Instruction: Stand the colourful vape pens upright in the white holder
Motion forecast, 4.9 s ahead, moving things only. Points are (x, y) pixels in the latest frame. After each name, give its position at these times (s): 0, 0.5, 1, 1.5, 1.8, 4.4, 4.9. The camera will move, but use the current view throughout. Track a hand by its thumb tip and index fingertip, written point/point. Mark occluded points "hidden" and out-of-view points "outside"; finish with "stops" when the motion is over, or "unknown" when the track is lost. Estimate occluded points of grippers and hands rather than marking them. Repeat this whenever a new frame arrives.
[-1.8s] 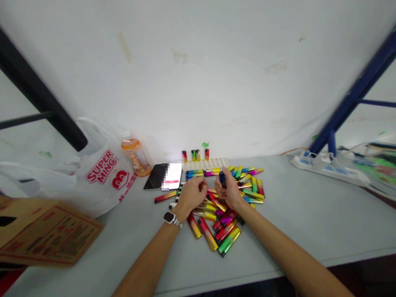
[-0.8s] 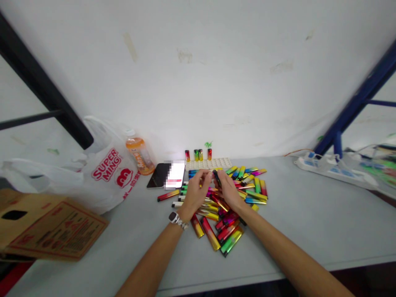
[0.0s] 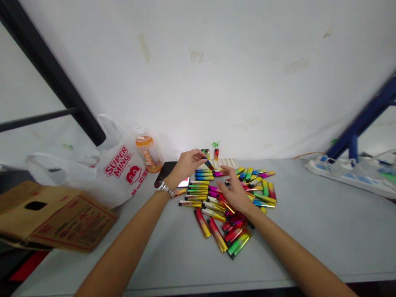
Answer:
blue and gold vape pen: (208, 164) (200, 154) stops
left hand: (208, 161)/(207, 159) (200, 152)/(202, 152) (199, 151)/(202, 153) (195, 154)/(201, 153) (194, 167)/(200, 167) (215, 185)/(219, 188) (215, 185)/(219, 189)
right hand: (219, 182)/(221, 168) (222, 181)/(219, 173) (221, 181)/(220, 175) (222, 180)/(219, 177) (217, 182)/(214, 182) (241, 167)/(236, 188) unknown

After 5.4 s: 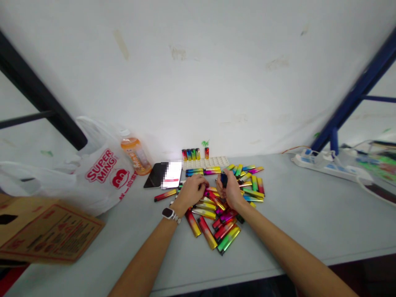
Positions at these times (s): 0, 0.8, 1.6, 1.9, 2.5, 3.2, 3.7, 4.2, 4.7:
blue and gold vape pen: (223, 180) (214, 185) (211, 183) (214, 162) (201, 152) stops
left hand: (203, 184)/(209, 188) (203, 185)/(208, 187) (203, 182)/(208, 181) (203, 183)/(207, 183) (202, 183)/(207, 183) (202, 183)/(207, 183) (202, 183)/(207, 183) (202, 183)/(206, 183) (199, 180)/(202, 180)
right hand: (224, 167)/(221, 185) (209, 171)/(210, 175) (212, 189)/(217, 189) (210, 167)/(212, 162) (202, 152)/(198, 150) (200, 150)/(199, 151) (200, 151)/(199, 152) (207, 164)/(201, 158) (204, 166)/(207, 167)

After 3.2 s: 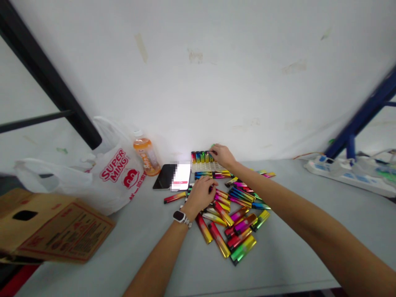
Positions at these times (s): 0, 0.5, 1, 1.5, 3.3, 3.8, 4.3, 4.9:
magenta and gold vape pen: hidden hidden hidden (220, 168) (234, 179) (233, 179) (232, 179) (231, 165)
right hand: (211, 152)/(209, 153) (211, 153)/(210, 155) (218, 166)/(212, 160) (216, 169)/(218, 170) (239, 165)/(233, 185) unknown

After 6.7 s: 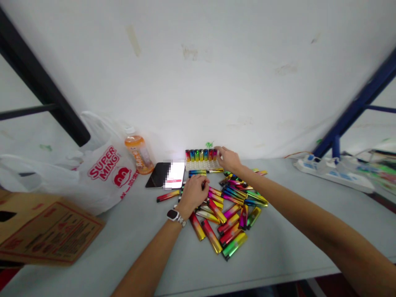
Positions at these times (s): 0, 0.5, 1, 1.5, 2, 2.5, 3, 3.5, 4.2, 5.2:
silver and gold vape pen: (216, 172) (215, 170) (220, 167) (228, 174) (229, 175) (227, 175) (228, 175) (226, 171) (224, 166) (220, 154)
right hand: (218, 157)/(215, 152) (215, 173)/(214, 170) (220, 158)/(217, 161) (229, 162)/(226, 182) (228, 166)/(228, 180) (234, 162)/(225, 180) (228, 166)/(227, 180) unknown

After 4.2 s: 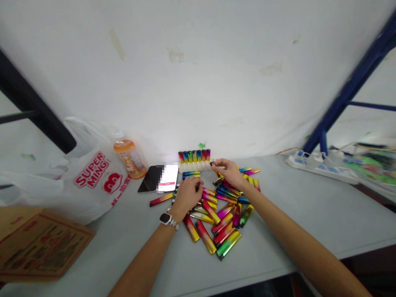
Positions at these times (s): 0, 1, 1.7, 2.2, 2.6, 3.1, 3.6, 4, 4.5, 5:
silver and gold vape pen: (217, 167) (213, 154) stops
magenta and gold vape pen: hidden hidden hidden (226, 175) (220, 173) (218, 166) (181, 183) (185, 186) (204, 171) (209, 164)
red and gold vape pen: (161, 199) (161, 199) (161, 199) (161, 199) (161, 199) (161, 199) (152, 205) (171, 198) (182, 189) hidden
red and gold vape pen: (206, 238) (206, 238) (206, 238) (206, 238) (206, 238) (206, 238) (206, 238) (208, 245) (211, 247) hidden
green and gold vape pen: (229, 244) (229, 244) (229, 244) (229, 244) (229, 244) (229, 244) (229, 244) (229, 244) (232, 249) (244, 250)
pile of colourful vape pens: (220, 205) (220, 205) (220, 205) (220, 205) (220, 205) (220, 205) (218, 207) (220, 208) (224, 205) (226, 195)
left hand: (201, 185)/(203, 185) (200, 185)/(203, 185) (201, 185)/(204, 185) (201, 185)/(204, 185) (201, 185)/(204, 185) (195, 184)/(197, 183) (181, 206)/(177, 190) (205, 218)/(192, 194) (212, 204)/(208, 189) (229, 205)/(219, 184)
right hand: (213, 166)/(214, 166) (215, 153)/(213, 152) (216, 158)/(213, 148) (228, 183)/(223, 178) (219, 177)/(219, 174) (214, 166)/(212, 164) (175, 187)/(180, 190) (179, 188)/(182, 187) (199, 171)/(202, 175) (207, 164)/(208, 167)

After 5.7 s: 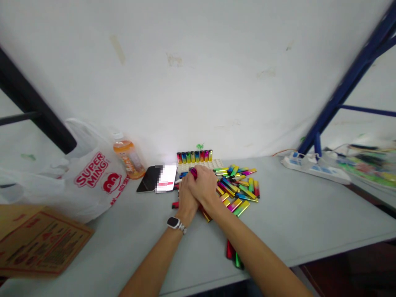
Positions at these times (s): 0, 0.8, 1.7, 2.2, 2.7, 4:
magenta and gold vape pen: (194, 172) (203, 159) (219, 171) (220, 173) (219, 173) (215, 154)
left hand: (198, 181)/(199, 180) (197, 181)/(200, 181) (206, 184)/(211, 185) stops
right hand: (192, 174)/(194, 176) (194, 155)/(200, 165) (215, 168)/(216, 176) (214, 168)/(215, 177) (214, 170)/(215, 177) (216, 153)/(214, 152)

